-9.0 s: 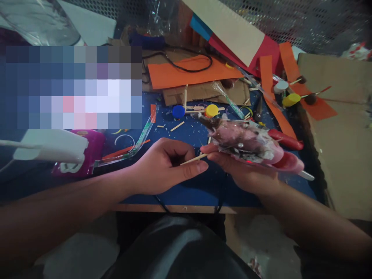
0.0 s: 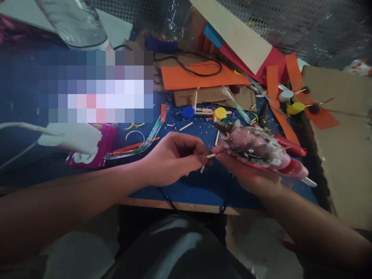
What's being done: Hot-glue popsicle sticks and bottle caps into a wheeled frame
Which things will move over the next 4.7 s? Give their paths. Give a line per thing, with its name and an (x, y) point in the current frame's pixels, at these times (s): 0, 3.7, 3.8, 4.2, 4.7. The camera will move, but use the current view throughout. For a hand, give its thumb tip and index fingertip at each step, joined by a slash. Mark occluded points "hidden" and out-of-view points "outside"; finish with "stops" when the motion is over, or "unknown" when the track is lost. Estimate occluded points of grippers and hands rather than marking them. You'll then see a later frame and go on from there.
pink hot glue gun: hidden (260, 144) (259, 145) (262, 143) (270, 135)
left hand: (208, 167)/(205, 166) (229, 173)/(213, 166) (231, 169)/(212, 167) (225, 177)/(215, 169) (218, 178)/(224, 162)

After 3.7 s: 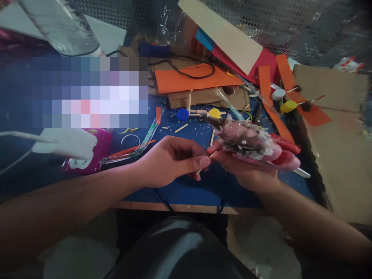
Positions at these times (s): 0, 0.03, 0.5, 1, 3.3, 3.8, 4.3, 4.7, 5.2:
pink hot glue gun: (251, 143) (250, 145) (253, 143) (260, 135) hidden hidden (253, 145) (250, 148) (246, 152)
thin wooden stick: (207, 161) (205, 163) (208, 161) (207, 156) (212, 156) (211, 155) (201, 133) stops
left hand: (221, 173)/(207, 167) (222, 170)/(206, 167) (218, 177)/(208, 170) (211, 179)/(217, 162) (210, 178)/(221, 148) (209, 178)/(213, 142) (204, 166)/(187, 103) (203, 166)/(188, 107) (205, 166)/(190, 111)
right hand: (207, 154)/(210, 147) (207, 154)/(210, 147) (208, 154)/(214, 149) (215, 146)/(210, 141) unknown

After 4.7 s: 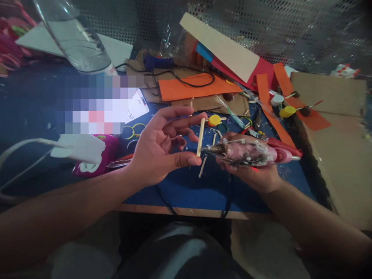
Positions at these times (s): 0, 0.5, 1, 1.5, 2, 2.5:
right hand: (219, 168)/(220, 158) (217, 171)/(223, 164) (218, 171)/(223, 164) (219, 171)/(223, 163) (218, 169)/(221, 159) (217, 168)/(217, 154)

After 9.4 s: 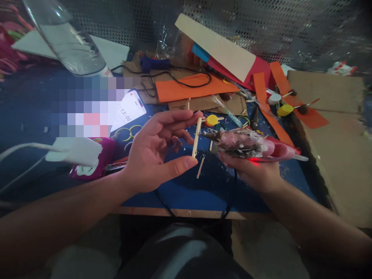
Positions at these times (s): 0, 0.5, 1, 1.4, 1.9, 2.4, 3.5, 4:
pink hot glue gun: (249, 144) (248, 150) (248, 155) (246, 154) (250, 148) (246, 154) hidden hidden
left hand: (198, 165)/(195, 117) (201, 163)/(190, 114) (199, 163)/(188, 114) (200, 163)/(186, 114) (200, 165)/(191, 118) (199, 160)/(190, 118) (200, 172)/(195, 123) (202, 168)/(197, 124)
right hand: (217, 154)/(213, 143) (216, 160)/(219, 156) (215, 164)/(224, 157) (214, 164)/(224, 157) (216, 158)/(220, 150) (214, 163)/(221, 157) unknown

